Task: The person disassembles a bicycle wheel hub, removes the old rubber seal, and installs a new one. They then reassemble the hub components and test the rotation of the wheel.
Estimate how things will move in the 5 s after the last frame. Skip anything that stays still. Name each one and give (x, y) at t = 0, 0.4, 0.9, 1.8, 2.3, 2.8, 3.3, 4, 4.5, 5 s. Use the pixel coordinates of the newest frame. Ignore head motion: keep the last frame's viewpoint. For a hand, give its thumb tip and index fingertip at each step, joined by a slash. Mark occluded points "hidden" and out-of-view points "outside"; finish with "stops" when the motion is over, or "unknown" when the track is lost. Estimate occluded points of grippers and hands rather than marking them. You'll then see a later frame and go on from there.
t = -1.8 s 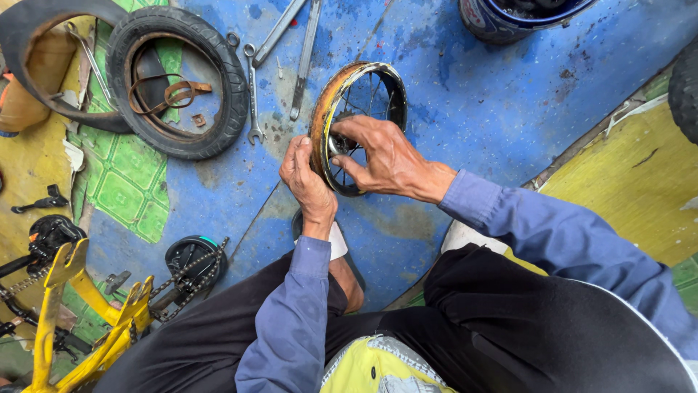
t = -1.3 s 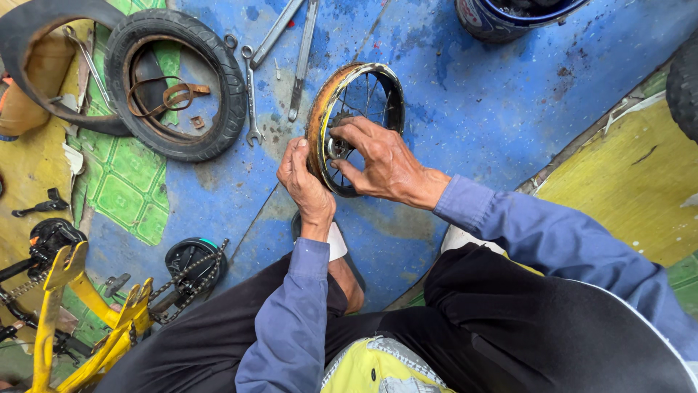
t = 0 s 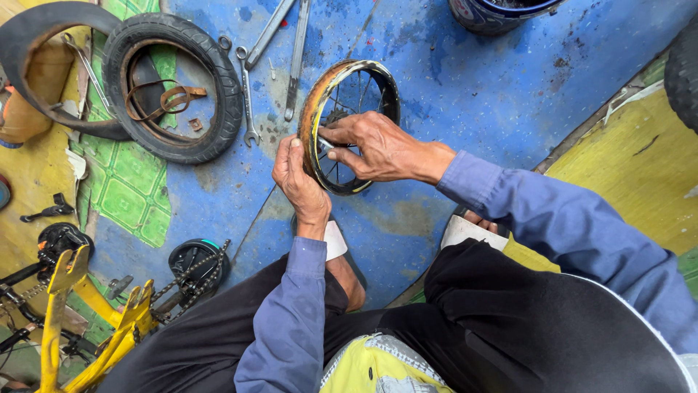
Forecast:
right hand: (333, 157)/(321, 133) (330, 163)/(320, 133) (331, 163)/(326, 129) (340, 163)/(321, 135) (333, 160)/(328, 125) (332, 162)/(326, 129) (328, 162)/(327, 129) (339, 166)/(337, 135) (331, 170)/(321, 136) (340, 148)/(325, 132)

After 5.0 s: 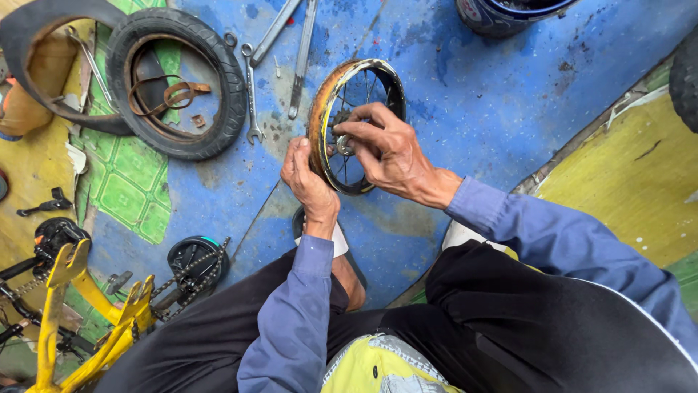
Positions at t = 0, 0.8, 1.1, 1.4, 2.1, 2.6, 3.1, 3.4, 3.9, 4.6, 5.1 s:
small rusty spoked bicycle wheel: (357, 126) (360, 127) (361, 125) (359, 126) (357, 124) (358, 125) (363, 131) (363, 132) (351, 130) (338, 152) (326, 149)
silver metal hub ring: (346, 145) (342, 146) (342, 143) (339, 143) (336, 143) (335, 146) (339, 152) (342, 152) (383, 89) (377, 172) (319, 167)
left hand: (301, 144)/(315, 143) (306, 144)/(317, 141) (308, 142)/(320, 140) (304, 143)/(317, 141) (303, 141)/(314, 144) (303, 142)/(314, 146) (306, 146)/(318, 158) (308, 149)/(317, 157) (294, 144)/(311, 147) (292, 141)/(309, 151) (262, 129)/(291, 151)
right hand: (354, 143)/(339, 127) (349, 142)/(342, 127) (350, 141)/(338, 127) (341, 156)/(336, 131) (339, 156)/(334, 128) (337, 162)/(332, 133) (342, 169)/(339, 139) (343, 171)/(341, 138) (380, 103)/(381, 78) (369, 192)/(374, 149) (312, 187)/(313, 147)

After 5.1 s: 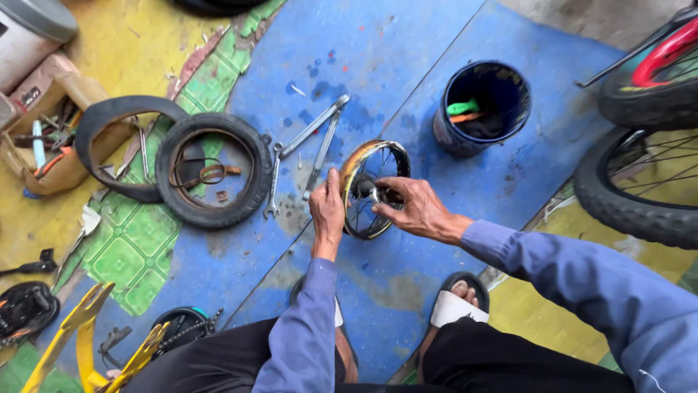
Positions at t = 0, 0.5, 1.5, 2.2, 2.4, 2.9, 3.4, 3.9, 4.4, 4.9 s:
small rusty spoked bicycle wheel: (375, 189) (378, 175) (373, 186) (368, 189) (367, 190) (368, 191) (367, 191) (367, 193) (363, 193) (376, 185)
silver metal hub ring: (377, 195) (366, 186) (356, 203) (359, 201) (360, 200) (352, 205) (350, 210) (348, 212) (346, 210) (376, 198)
left hand: (332, 169)/(345, 191) (333, 162)/(343, 182) (332, 180)/(343, 192) (325, 183)/(338, 194) (324, 184)/(337, 194) (326, 186)/(338, 197) (326, 188)/(338, 196) (324, 189)/(335, 197) (321, 191)/(331, 204) (340, 184)/(361, 194)
right hand: (372, 209)/(373, 182) (363, 201)/(361, 173) (360, 216)/(354, 194) (360, 216)/(352, 189) (360, 215)/(353, 188) (354, 220)/(347, 193) (352, 223)/(344, 198) (349, 223)/(340, 198) (348, 222)/(338, 194) (375, 211)/(369, 185)

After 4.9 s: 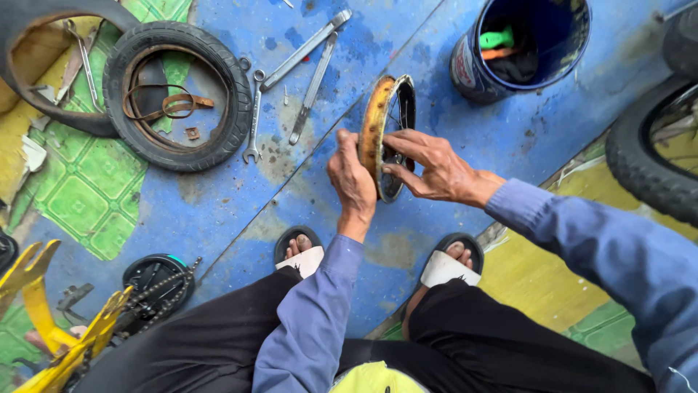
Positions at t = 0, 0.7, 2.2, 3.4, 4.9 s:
silver metal hub ring: (388, 155) (403, 149) (407, 149) (370, 155) (360, 148)
left hand: (343, 134)/(366, 147) (369, 125)/(371, 141) (375, 127)/(378, 148) (339, 137)/(351, 146) (328, 133)/(341, 139)
right hand: (386, 171)/(380, 137) (402, 164)/(396, 131) (401, 153)/(406, 143) (373, 170)/(379, 159) (356, 159)/(350, 129)

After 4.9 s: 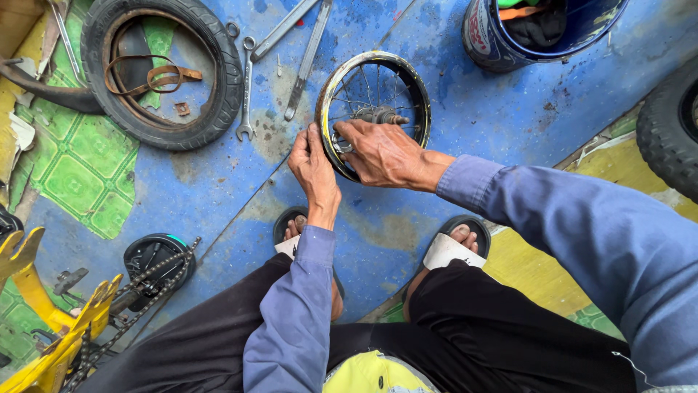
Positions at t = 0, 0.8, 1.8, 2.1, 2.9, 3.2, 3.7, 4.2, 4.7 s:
right hand: (337, 157)/(330, 121) (338, 134)/(336, 124) (344, 138)/(340, 126) (342, 145)/(344, 130) (339, 152)/(342, 126) (341, 154)/(339, 131) (348, 150)/(343, 131) (339, 125)/(331, 119) (334, 122)/(331, 113)

